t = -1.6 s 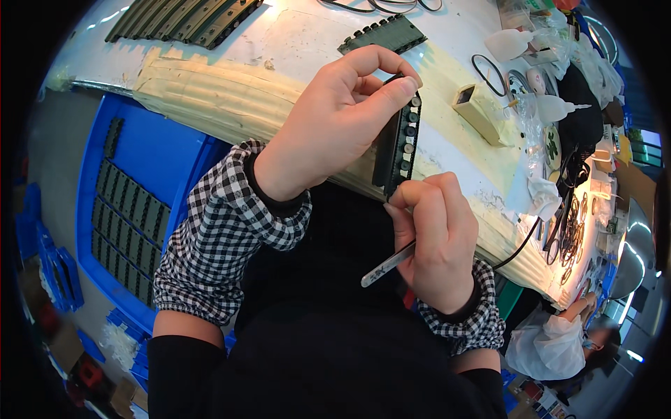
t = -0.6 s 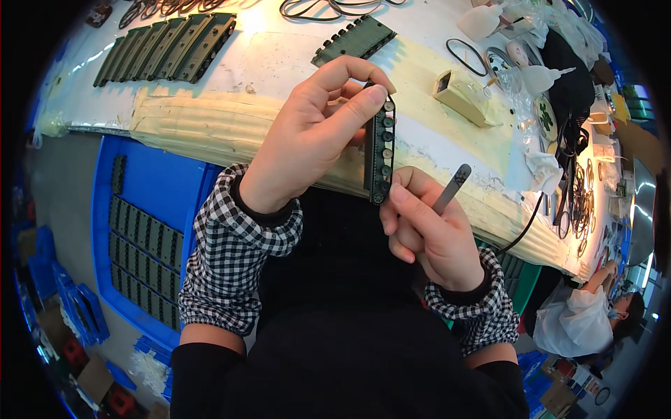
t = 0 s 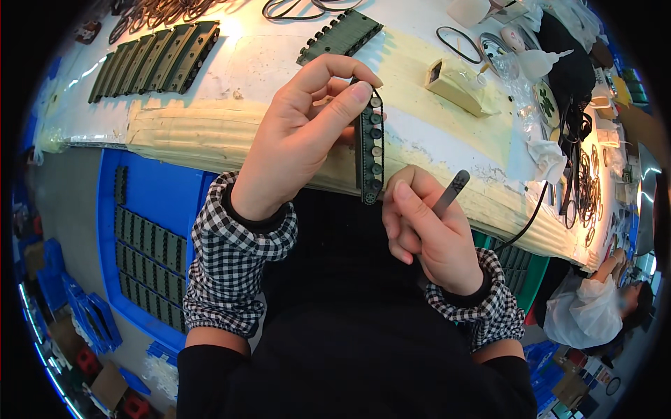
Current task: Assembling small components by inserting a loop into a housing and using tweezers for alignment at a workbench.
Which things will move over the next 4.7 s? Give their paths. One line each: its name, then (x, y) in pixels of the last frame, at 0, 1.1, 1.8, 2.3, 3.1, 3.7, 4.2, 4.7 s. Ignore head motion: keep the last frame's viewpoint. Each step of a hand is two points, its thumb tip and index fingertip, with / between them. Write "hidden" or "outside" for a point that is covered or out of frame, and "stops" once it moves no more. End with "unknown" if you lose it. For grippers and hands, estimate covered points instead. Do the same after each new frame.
dark green model tank chassis with rubber track: (370, 145) (373, 142) (375, 141) (374, 142) (373, 142) (368, 150) (381, 215) (383, 182)
metal tweezers: (447, 198) (398, 260) (481, 245) (471, 219) (462, 204) (525, 190) (486, 215) (477, 199)
left hand: (358, 88)/(376, 79) (356, 85)/(369, 73) (354, 84)/(362, 72) unknown
right hand: (400, 185)/(389, 203) (372, 209)/(383, 176) (519, 298)/(460, 203) (417, 221)/(420, 196) (399, 209)/(401, 194) (517, 171)/(488, 154) (439, 195)/(416, 166) (431, 189)/(421, 171)

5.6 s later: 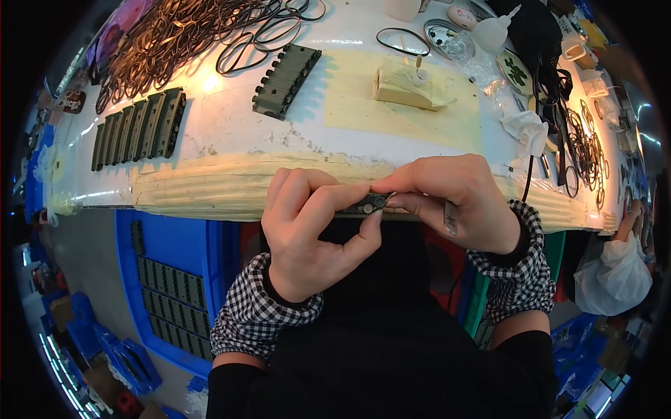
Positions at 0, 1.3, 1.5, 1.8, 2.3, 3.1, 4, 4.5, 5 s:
dark green model tank chassis with rubber track: (356, 204) (360, 204) (357, 202) (355, 202) (350, 202) (332, 187) (333, 176) (328, 189) (337, 133)
metal tweezers: (448, 213) (447, 220) (452, 219) (423, 233) (407, 242) (438, 210) (440, 170) (443, 196) (452, 86)
left hand: (365, 213)/(359, 193) (364, 210)/(353, 198) (360, 210)/(354, 197) (357, 205)/(350, 193) (357, 207)/(346, 192) (342, 200)/(315, 175) (339, 182)/(322, 159) (340, 199)/(319, 178) (342, 145)/(328, 131)
right hand: (395, 204)/(383, 185) (396, 206)/(378, 183) (394, 204)/(377, 181) (390, 202)/(375, 183) (394, 207)/(373, 187) (367, 194)/(357, 169) (365, 180)/(362, 156) (371, 193)/(365, 168) (432, 72)/(432, 55)

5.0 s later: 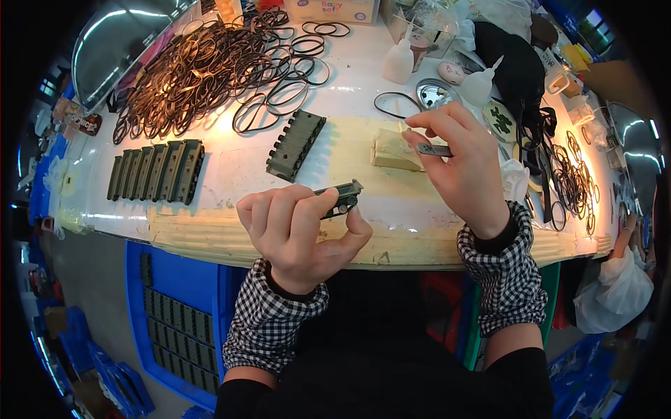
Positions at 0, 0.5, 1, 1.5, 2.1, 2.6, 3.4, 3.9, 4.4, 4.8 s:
metal tweezers: (435, 150) (452, 190) (451, 186) (479, 168) (451, 194) (447, 194) (429, 156) (432, 214) (434, 215) (436, 223)
thin glue needle applicator: (405, 130) (378, 188) (376, 185) (416, 136) (378, 182) (375, 181) (409, 141) (406, 136) stops
right hand: (418, 138)/(418, 123) (400, 164)/(391, 163) (393, 166)/(388, 165) (431, 129)/(430, 127) (401, 164)/(393, 159) (390, 166)/(386, 163) (420, 135)/(424, 124) (393, 233)/(399, 198) (379, 230)/(382, 203) (378, 232)/(379, 209)

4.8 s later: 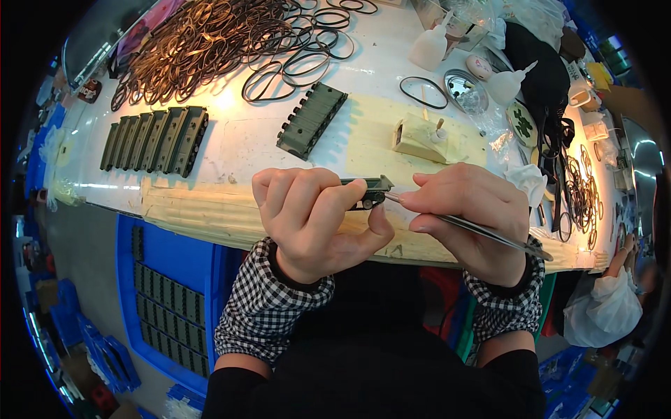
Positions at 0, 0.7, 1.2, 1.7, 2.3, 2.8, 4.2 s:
dark green model tank chassis with rubber track: (365, 194) (380, 202) (362, 213) (373, 240) (394, 241) (407, 243) (403, 223)
metal tweezers: (470, 225) (466, 237) (455, 226) (448, 242) (459, 248) (470, 245) (503, 183)
left hand: (370, 203)/(358, 189) (375, 211)/(369, 200) (369, 222)/(356, 208) (379, 248)/(364, 234) (368, 232)/(368, 221) (372, 226)/(383, 221) (393, 242)/(395, 204)
right hand: (406, 227)/(411, 202) (411, 231)/(411, 213) (422, 224)/(427, 203) (403, 255)/(423, 233) (410, 238)/(428, 222) (422, 231)/(434, 219) (458, 153)/(453, 144)

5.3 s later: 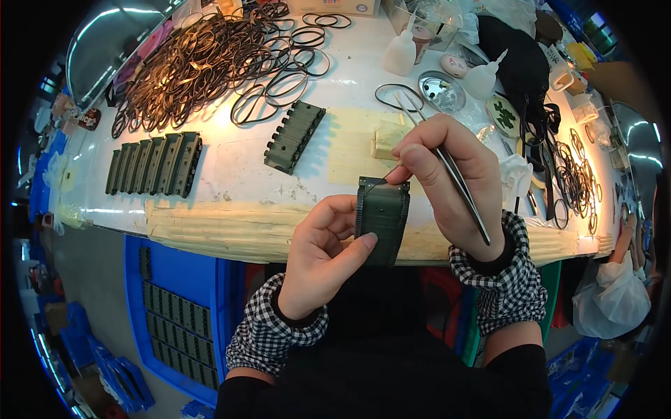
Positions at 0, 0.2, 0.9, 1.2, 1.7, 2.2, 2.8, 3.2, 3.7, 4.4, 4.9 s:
dark green model tank chassis with rubber track: (382, 221) (383, 221) (382, 221) (374, 220) (299, 174) (297, 163) (309, 200) (324, 204) (335, 210) (228, 164) (228, 168)
metal tweezers: (451, 168) (452, 168) (468, 165) (485, 169) (459, 151) (442, 206) (426, 267) (423, 261) (407, 256) (454, 206) (443, 221)
thin glue needle applicator: (388, 174) (389, 173) (401, 161) (431, 128) (421, 134) stops
left hand: (372, 237)/(371, 202) (372, 237)/(371, 202) (372, 237)/(371, 202) (359, 230)/(363, 193) (305, 204)/(282, 158) (303, 193)/(277, 151) (306, 230)/(287, 206) (313, 233)/(323, 219) (329, 229)/(335, 218) (225, 190)/(215, 193) (230, 213)/(237, 184)
right hand: (403, 152)/(403, 154) (403, 152)/(403, 153) (424, 132)/(418, 136) (445, 115)/(453, 116) (428, 123)/(433, 113) (398, 186)/(418, 177) (381, 251)/(395, 243) (392, 241)/(386, 225) (376, 240)/(367, 213) (420, 215)/(424, 178) (412, 214)/(410, 184)

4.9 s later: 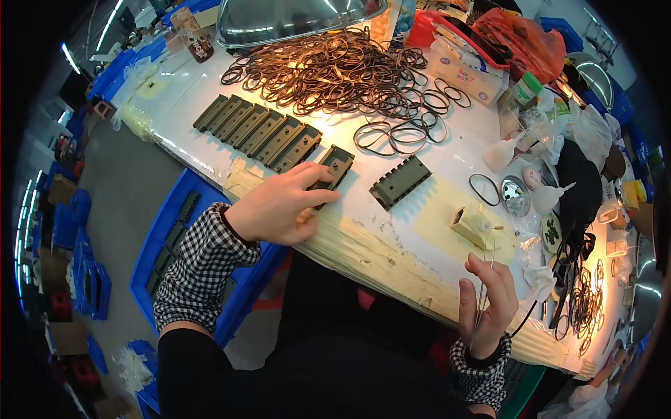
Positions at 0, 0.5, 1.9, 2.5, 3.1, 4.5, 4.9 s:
dark green model tank chassis with rubber track: (329, 175) (298, 169) (297, 152) stops
dark green model tank chassis: (189, 206) (189, 206) (191, 201) (211, 275) (223, 274) (252, 234) (258, 229)
left hand: (317, 212)/(337, 193) (290, 183)/(296, 134) (194, 210)/(183, 197) (217, 293)/(210, 271) (230, 301)/(220, 270) (261, 247)/(252, 226) (265, 241)/(260, 221)
right hand: (462, 280)/(473, 258) (466, 273)/(470, 257) (470, 271)/(470, 253) (476, 271)/(476, 253) (475, 271)/(475, 255) (469, 272)/(469, 256) (469, 274)/(469, 256)

